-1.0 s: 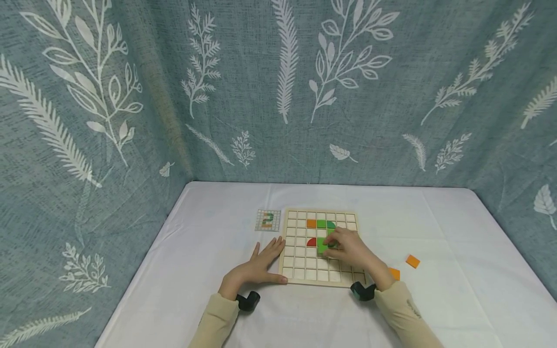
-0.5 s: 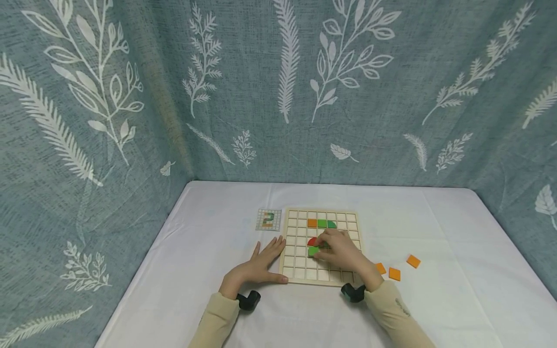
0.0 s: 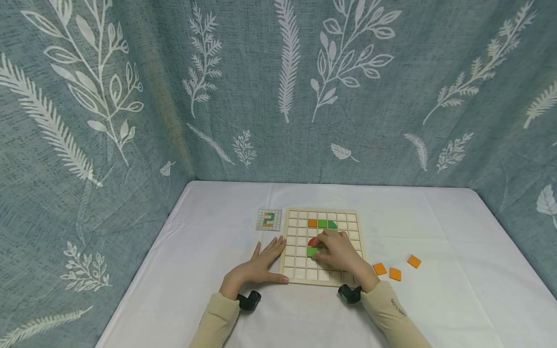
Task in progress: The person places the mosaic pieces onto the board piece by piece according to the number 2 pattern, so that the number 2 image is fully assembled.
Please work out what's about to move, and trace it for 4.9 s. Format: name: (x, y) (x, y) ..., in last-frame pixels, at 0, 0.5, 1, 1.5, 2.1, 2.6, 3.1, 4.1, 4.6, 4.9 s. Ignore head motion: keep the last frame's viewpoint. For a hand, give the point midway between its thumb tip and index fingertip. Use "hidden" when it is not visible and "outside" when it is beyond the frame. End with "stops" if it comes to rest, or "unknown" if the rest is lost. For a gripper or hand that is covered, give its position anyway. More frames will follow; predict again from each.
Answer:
right hand: (300, 249) (303, 249) (312, 249) (321, 249) (335, 251) (346, 252) (353, 257) (363, 267) (362, 266) (360, 263)

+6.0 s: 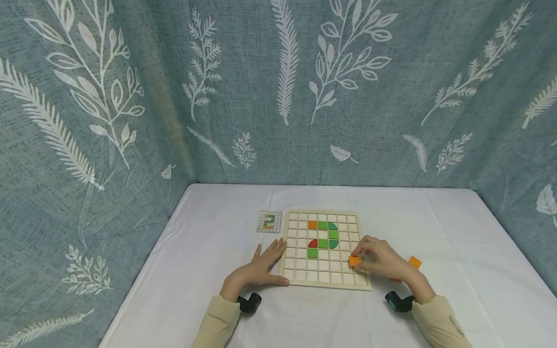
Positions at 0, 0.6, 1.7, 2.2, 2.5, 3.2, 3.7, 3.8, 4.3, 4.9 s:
orange square tile: (354, 261) (339, 258) (316, 260) (312, 265) stops
right hand: (339, 260) (326, 257) (303, 260) (301, 262) (301, 262) (317, 251) (332, 251) (334, 251) (346, 254) (360, 258)

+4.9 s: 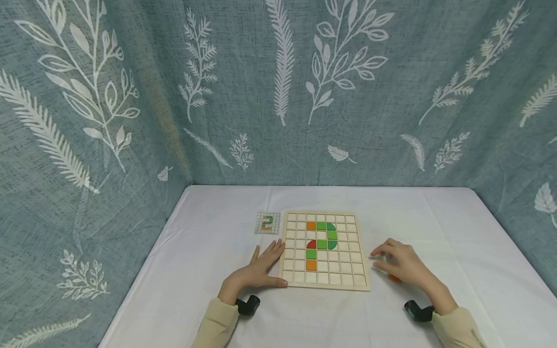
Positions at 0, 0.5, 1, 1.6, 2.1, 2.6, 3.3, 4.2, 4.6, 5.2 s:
orange square tile: (394, 278) (394, 278) (394, 278) (395, 275) (387, 270) (374, 267) (356, 262) (333, 262) (327, 265) (323, 265)
right hand: (358, 258) (367, 263) (376, 272) (382, 274) (375, 269) (362, 267) (343, 262) (322, 261) (316, 263) (312, 264)

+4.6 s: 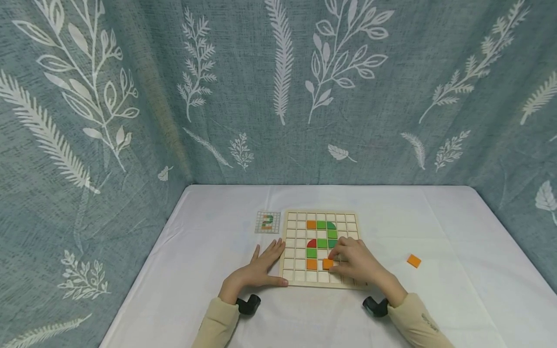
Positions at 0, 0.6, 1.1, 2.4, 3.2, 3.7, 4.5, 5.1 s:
right hand: (317, 262) (312, 263) (312, 263) (333, 258) (352, 256) (366, 256) (388, 257) (400, 259)

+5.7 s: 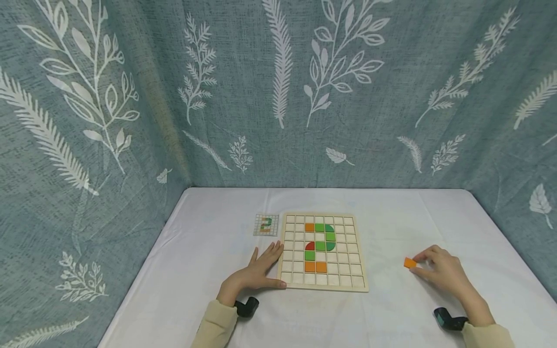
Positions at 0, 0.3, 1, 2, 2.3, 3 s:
orange square tile: (410, 263) (404, 262) (383, 259) (353, 259) (345, 261) hidden
right hand: (397, 263) (391, 260) (371, 259) (342, 258) (334, 260) unknown

